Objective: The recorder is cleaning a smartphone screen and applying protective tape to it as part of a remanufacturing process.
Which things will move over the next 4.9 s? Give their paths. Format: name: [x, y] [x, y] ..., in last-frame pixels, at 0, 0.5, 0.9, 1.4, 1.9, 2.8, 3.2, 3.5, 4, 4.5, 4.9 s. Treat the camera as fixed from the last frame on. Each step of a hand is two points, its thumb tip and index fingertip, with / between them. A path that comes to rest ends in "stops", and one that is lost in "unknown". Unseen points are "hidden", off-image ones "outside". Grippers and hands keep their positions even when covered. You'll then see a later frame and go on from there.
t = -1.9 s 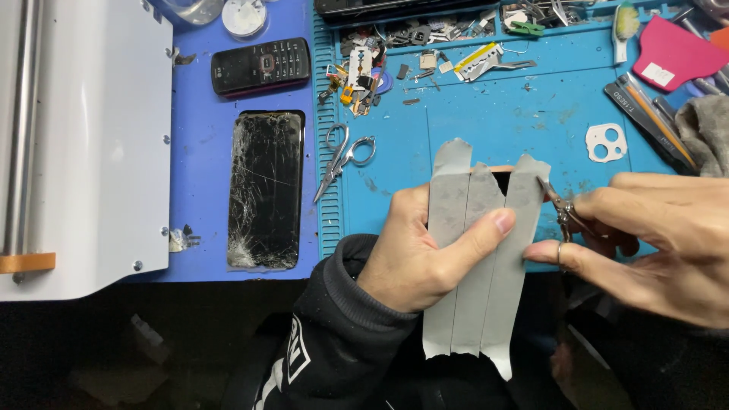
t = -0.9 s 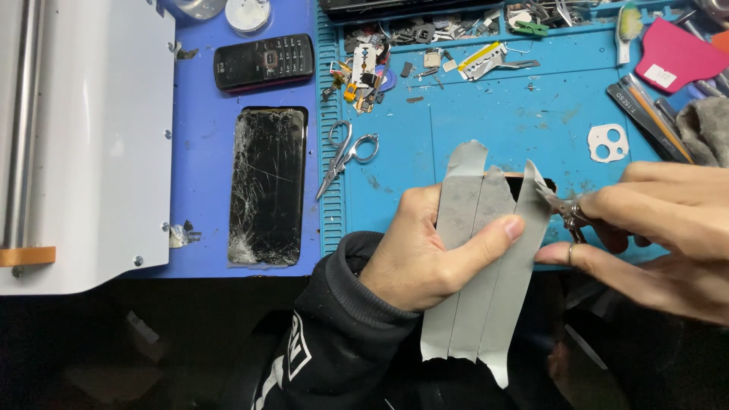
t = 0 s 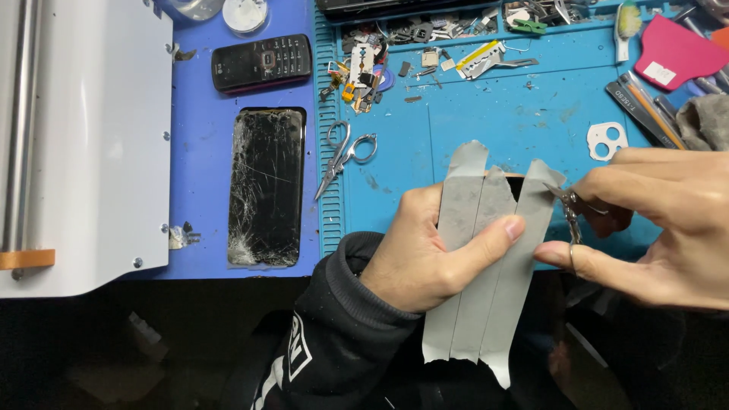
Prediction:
phone screen covered in grey tape strips: [484, 268] [482, 269] [484, 277] [485, 284] [483, 286] [486, 283] [488, 287] stops
small silver scissors: [568, 203] [570, 202] [589, 209] [592, 210] [602, 214] [610, 197] [561, 212] [565, 206] [560, 208] [572, 209] [582, 207]
left hand: [513, 228]/[519, 214] [513, 231]/[520, 219] [515, 239]/[525, 226] [521, 252]/[525, 235] [520, 252]/[523, 237] [524, 253]/[525, 237] [525, 257]/[533, 232] stops
right hand: [544, 252]/[581, 212] [546, 254]/[575, 214] [586, 263]/[594, 213] [603, 273]/[603, 212] [615, 266]/[611, 215] [619, 256]/[615, 197] [570, 258]/[574, 206] [574, 252]/[576, 210] [572, 261]/[573, 208] [590, 268]/[587, 206] [599, 265]/[597, 201]

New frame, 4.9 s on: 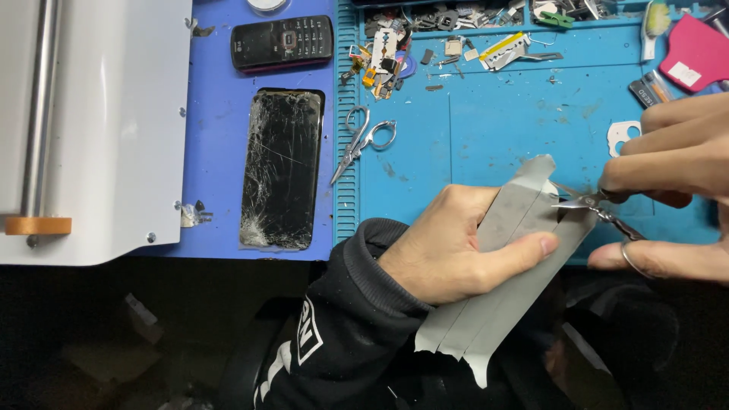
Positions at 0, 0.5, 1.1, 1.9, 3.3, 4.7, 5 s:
small silver scissors: [595, 205] [583, 218] [577, 207] [563, 201] [594, 202] [583, 204] [588, 205]
left hand: [548, 248]/[551, 227] [550, 262]/[550, 239] [557, 256]/[549, 244] [549, 251]/[556, 232] [554, 255]/[552, 236] [559, 273]/[557, 233] [559, 272]/[554, 242]
right hand: [607, 263]/[609, 200] [596, 276]/[606, 223] [589, 259]/[601, 217] [573, 251]/[581, 202] [609, 262]/[606, 202] [603, 259]/[607, 212] [616, 261]/[614, 208]

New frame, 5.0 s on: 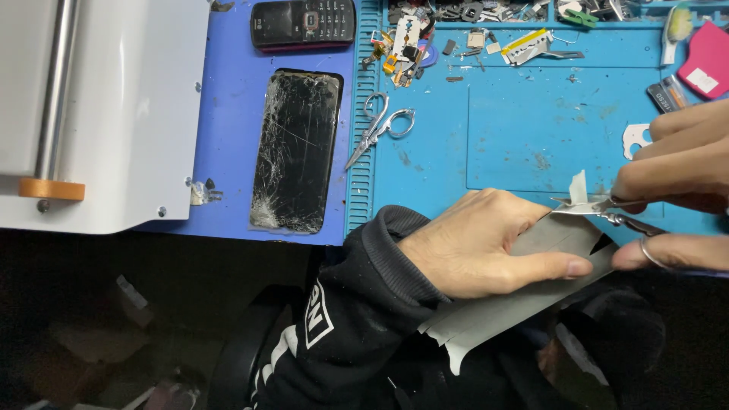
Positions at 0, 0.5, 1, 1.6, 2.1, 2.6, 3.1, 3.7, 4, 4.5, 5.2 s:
phone screen covered in grey tape strips: [524, 284] [524, 284] [525, 270] [560, 252] [574, 258] [637, 246] [624, 243] stops
small silver scissors: [604, 211] [608, 214] [678, 136] [683, 140] [627, 139] [630, 123] [554, 156] [574, 181] [589, 173] [577, 172] [647, 134]
small scrap of grey tape: [579, 187] [584, 192] [654, 106] [690, 101] [626, 82] [622, 77] [529, 137] [546, 147] [554, 152] [549, 169] [541, 155]
left hand: [581, 270]/[572, 242] [581, 277]/[560, 252] [585, 249]/[576, 231] [565, 204]/[572, 127] [529, 165]/[540, 119] [491, 149]/[514, 125] [474, 152]/[457, 148] [553, 201]/[551, 189] [524, 164]/[522, 154] [543, 178]/[546, 157] [527, 162]/[529, 152]
right hand: [629, 267]/[629, 215] [641, 264]/[638, 217] [685, 196]/[679, 144] [646, 191]/[671, 126] [583, 164]/[593, 140] [610, 148]/[605, 119] [567, 182]/[555, 134] [580, 197]/[551, 151] [606, 193]/[590, 152] [598, 185]/[571, 148] [652, 161]/[659, 115]

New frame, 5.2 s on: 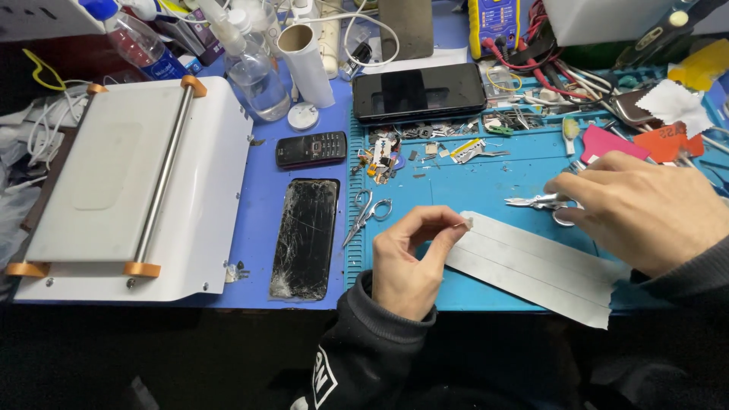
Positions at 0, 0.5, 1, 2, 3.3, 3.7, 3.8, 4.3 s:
phone screen covered in grey tape strips: [531, 268] [531, 268] [531, 268] [531, 268] [563, 275] [566, 259] [565, 241] [501, 214]
small silver scissors: [544, 203] hidden hidden [564, 206] stops
small scrap of grey tape: [468, 222] [491, 225] [485, 230] hidden hidden hidden hidden hidden
left hand: [460, 228]/[460, 221] [476, 238]/[482, 226] [472, 240]/[483, 225] [440, 229]/[431, 210] [569, 326]/[601, 238] [589, 313]/[584, 214] [599, 295]/[561, 192] [551, 263]/[461, 169]
right hand: [561, 221]/[556, 190] [500, 232]/[485, 226] [500, 232]/[494, 231] unknown

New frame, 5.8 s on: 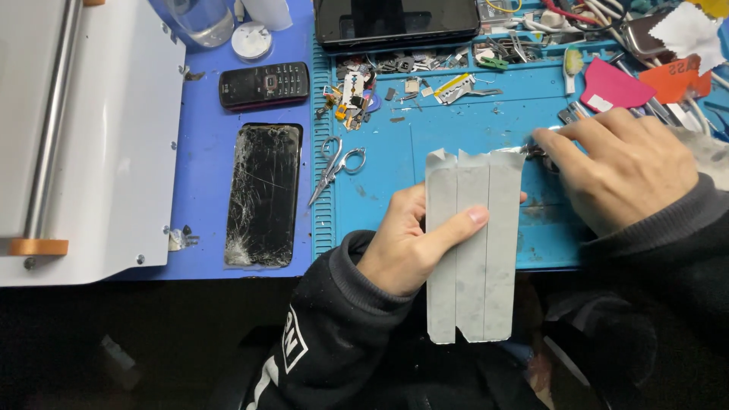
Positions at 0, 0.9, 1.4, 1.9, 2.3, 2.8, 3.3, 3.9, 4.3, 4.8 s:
phone screen covered in grey tape strips: [472, 251] [472, 246] [478, 249] [470, 251] [476, 252] [472, 253] [471, 257] [478, 264] [475, 267] [481, 271]
small silver scissors: [532, 151] [589, 192] [581, 142] [570, 214] [562, 196] [549, 195] [553, 195] [561, 203] stops
left hand: [481, 213]/[507, 195] [480, 211]/[507, 194] [487, 221]/[500, 198] [482, 219]/[503, 200] [487, 223]/[499, 205] [483, 224]/[496, 207] [484, 227]/[496, 211] [495, 239]/[508, 217] [498, 241]/[515, 212] [501, 243]/[518, 220]
right hand: [569, 161]/[544, 132] [578, 217]/[599, 174] [527, 172]/[553, 156] [569, 250]/[567, 214] [549, 242]/[576, 209] [529, 245]/[554, 195] [542, 249]/[558, 198] [573, 263]/[566, 196] [590, 257]/[579, 201] [585, 260]/[561, 193]

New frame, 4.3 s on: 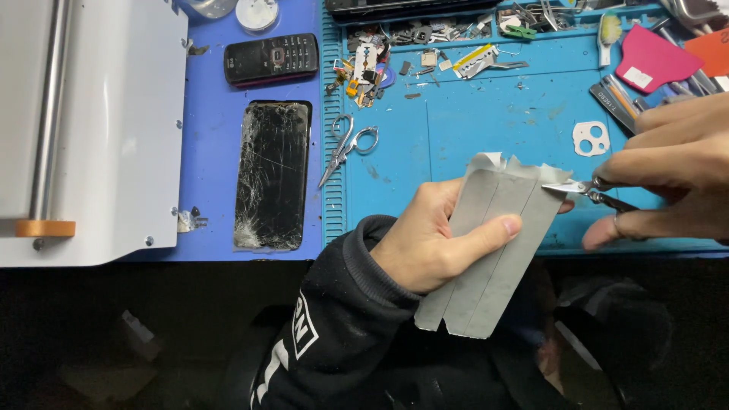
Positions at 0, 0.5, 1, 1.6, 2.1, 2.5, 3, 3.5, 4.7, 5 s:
phone screen covered in grey tape strips: [490, 254] [496, 258] [494, 257] [494, 259] [494, 260] [493, 255] [493, 261] [494, 261] [493, 264] [490, 269]
small silver scissors: [588, 190] [583, 190] [583, 182] [567, 189] [567, 189] [579, 183] [563, 192] [559, 191] [551, 188] [543, 189]
left hand: [515, 227]/[534, 196] [518, 229]/[536, 204] [520, 231]/[537, 200] [518, 232]/[536, 206] [520, 236]/[535, 207] [515, 231]/[532, 207] [520, 238]/[533, 216] [521, 237]/[536, 212] [525, 237]/[536, 208] [527, 241]/[541, 213]
right hand: [607, 244]/[600, 185] [603, 248]/[581, 177] [619, 236]/[573, 176] [595, 242]/[561, 172] [592, 250]/[552, 182] [601, 250]/[572, 175] [585, 255]/[559, 188] [578, 251]/[551, 184] [575, 242]/[549, 178] [568, 245]/[548, 178]

